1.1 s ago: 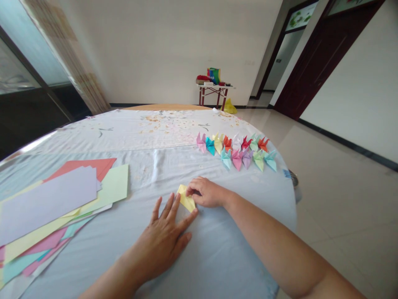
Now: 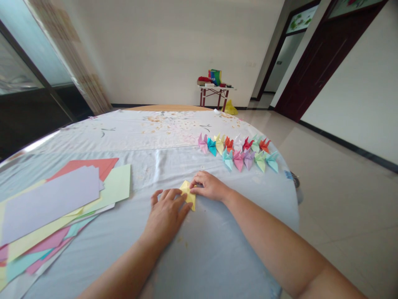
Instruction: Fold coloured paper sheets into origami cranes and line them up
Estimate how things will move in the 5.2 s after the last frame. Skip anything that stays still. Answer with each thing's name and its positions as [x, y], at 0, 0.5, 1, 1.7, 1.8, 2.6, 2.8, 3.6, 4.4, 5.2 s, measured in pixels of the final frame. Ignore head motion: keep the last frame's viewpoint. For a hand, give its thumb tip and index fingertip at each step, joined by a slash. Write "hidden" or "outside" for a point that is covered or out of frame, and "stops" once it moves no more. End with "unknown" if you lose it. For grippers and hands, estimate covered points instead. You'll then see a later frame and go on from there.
left hand: [189, 205]/[190, 199] [189, 205]/[190, 200] [189, 207]/[193, 198] [195, 211]/[198, 199] [195, 211]/[198, 199] [192, 213]/[196, 199] [192, 213]/[196, 197] [181, 198]/[181, 193] [183, 190]/[183, 189] [180, 190]/[181, 188]

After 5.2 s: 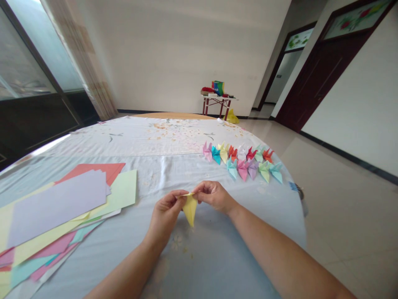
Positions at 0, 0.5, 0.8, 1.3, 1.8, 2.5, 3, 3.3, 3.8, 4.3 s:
right hand: [193, 196]/[193, 195] [196, 200]/[195, 197] [199, 194]/[195, 187] [197, 194]/[197, 195] [196, 193]/[196, 196] [192, 196]/[194, 199] [194, 193]/[195, 195] [197, 190]/[194, 195] [196, 194]/[193, 189] [196, 191]/[192, 191]

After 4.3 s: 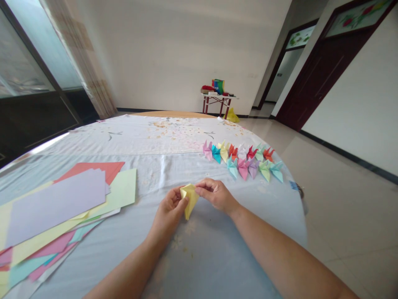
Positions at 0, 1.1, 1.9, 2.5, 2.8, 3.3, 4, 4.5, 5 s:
left hand: [191, 197]/[188, 189] [182, 189]/[181, 191] [177, 188]/[181, 183] [181, 189]/[187, 184] [180, 188]/[186, 186] [189, 193]/[189, 190] [189, 196]/[188, 195] [190, 198]/[187, 197] [189, 195]/[185, 195]
right hand: [196, 191]/[193, 190] [196, 192]/[193, 185] [195, 201]/[188, 194] [195, 203]/[194, 201] [196, 195]/[197, 199] [198, 188]/[197, 191] [199, 188]/[198, 185] [196, 194]/[194, 195] [194, 193]/[191, 193]

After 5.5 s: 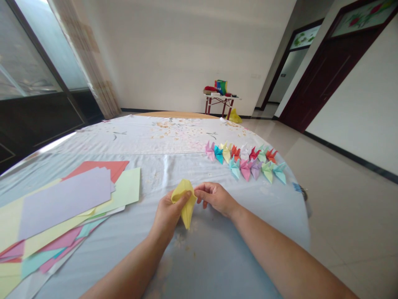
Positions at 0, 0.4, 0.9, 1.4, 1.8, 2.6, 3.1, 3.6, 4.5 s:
yellow folded origami paper: [185, 202] [187, 204] [189, 206] [192, 209] [193, 210] [195, 214] [190, 207] [197, 196] [195, 203]
left hand: [191, 193]/[190, 197] [191, 191]/[194, 196] [201, 204]/[196, 201] [203, 210]/[199, 206] [204, 212]/[199, 208] [203, 216]/[200, 211] [201, 203]/[199, 200] [190, 191]/[201, 190] [195, 197]/[194, 203]
right hand: [196, 194]/[193, 194] [194, 195]/[197, 196] [195, 195]/[195, 193] [197, 193]/[198, 194] [198, 193]/[200, 192] [201, 189]/[205, 192] [194, 200]/[195, 196] [200, 191]/[202, 189] [196, 197]/[200, 195]

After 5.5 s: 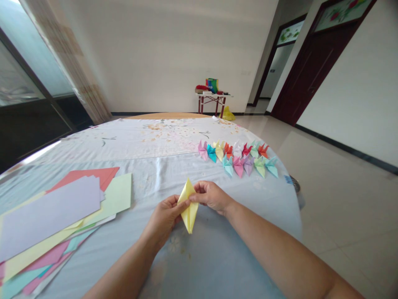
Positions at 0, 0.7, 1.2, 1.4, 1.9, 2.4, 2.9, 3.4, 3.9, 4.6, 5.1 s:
yellow folded origami paper: [188, 205] [192, 215] [191, 216] [191, 213] [191, 210] [192, 212] [190, 212] [191, 213] [191, 214] [190, 211] [191, 210]
left hand: [192, 201]/[191, 201] [197, 210]/[191, 210] [197, 211]/[190, 212] [196, 209]/[189, 208] [198, 207]/[190, 204] [197, 207]/[189, 206] [196, 207]/[188, 207] [197, 208]/[189, 208] [198, 209]/[190, 209] [196, 206]/[190, 208] [191, 207]/[187, 196]
right hand: [189, 198]/[193, 195] [193, 192]/[192, 192] [199, 178]/[197, 180] [189, 197]/[189, 188] [185, 204]/[187, 199] [186, 200]/[186, 201] [186, 199]/[185, 201] [188, 193]/[187, 199] [192, 186]/[188, 189] [192, 188]/[189, 191] [188, 190]/[189, 193]

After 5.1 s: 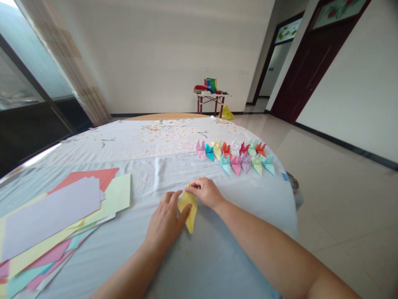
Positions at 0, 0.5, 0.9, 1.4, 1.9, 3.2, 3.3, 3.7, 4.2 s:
left hand: [188, 205]/[185, 195] [189, 224]/[189, 215] [189, 223]/[194, 207] [192, 226]/[195, 211] [192, 229]/[196, 213] [190, 229]/[194, 217] [190, 229]/[194, 217] [191, 229]/[195, 216] [187, 226]/[195, 210]
right hand: [185, 189]/[187, 192] [184, 192]/[187, 188] [192, 203]/[198, 201] [189, 204]/[196, 201] [189, 204]/[196, 201] [184, 185]/[194, 186] [181, 192]/[192, 191] [183, 192]/[191, 193] [185, 195]/[194, 194]

